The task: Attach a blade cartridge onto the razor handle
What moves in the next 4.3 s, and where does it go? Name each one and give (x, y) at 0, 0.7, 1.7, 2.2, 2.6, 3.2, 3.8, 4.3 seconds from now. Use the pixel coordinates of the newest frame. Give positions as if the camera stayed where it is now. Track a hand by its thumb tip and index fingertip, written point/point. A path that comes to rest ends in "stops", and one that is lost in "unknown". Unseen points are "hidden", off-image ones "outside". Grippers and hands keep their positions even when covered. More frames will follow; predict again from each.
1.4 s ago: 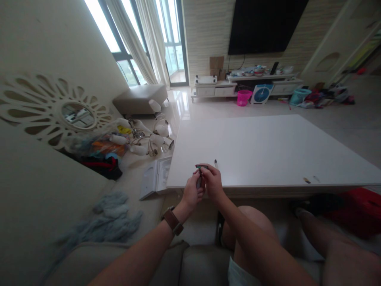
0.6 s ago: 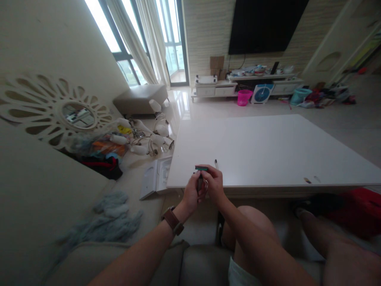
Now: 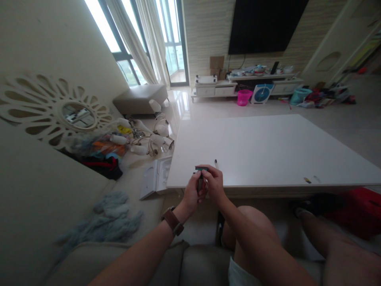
left hand: (200, 170)/(203, 187) (199, 169)/(203, 186) (200, 170)/(205, 183) (201, 170)/(206, 182) (201, 170)/(205, 183) (201, 170)/(203, 184) (201, 170)/(205, 184) (201, 169)/(209, 179)

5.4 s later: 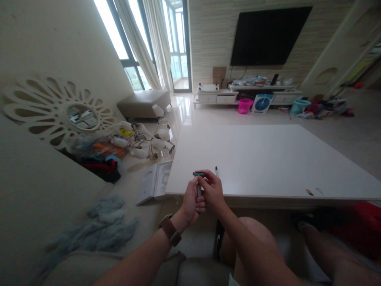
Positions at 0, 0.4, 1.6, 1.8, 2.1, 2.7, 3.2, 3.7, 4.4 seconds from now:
black and silver razor handle: (199, 190) (199, 189) (196, 186) (199, 187) (194, 196) (192, 197) stops
left hand: (200, 176)/(209, 184) (200, 176)/(209, 185) (199, 176)/(202, 184) (204, 178)/(204, 185) (197, 173)/(200, 183) (194, 171)/(198, 184) stops
right hand: (197, 176)/(196, 173) (198, 177)/(196, 173) (202, 172)/(198, 170) (207, 174)/(202, 171) (200, 174)/(195, 173) stops

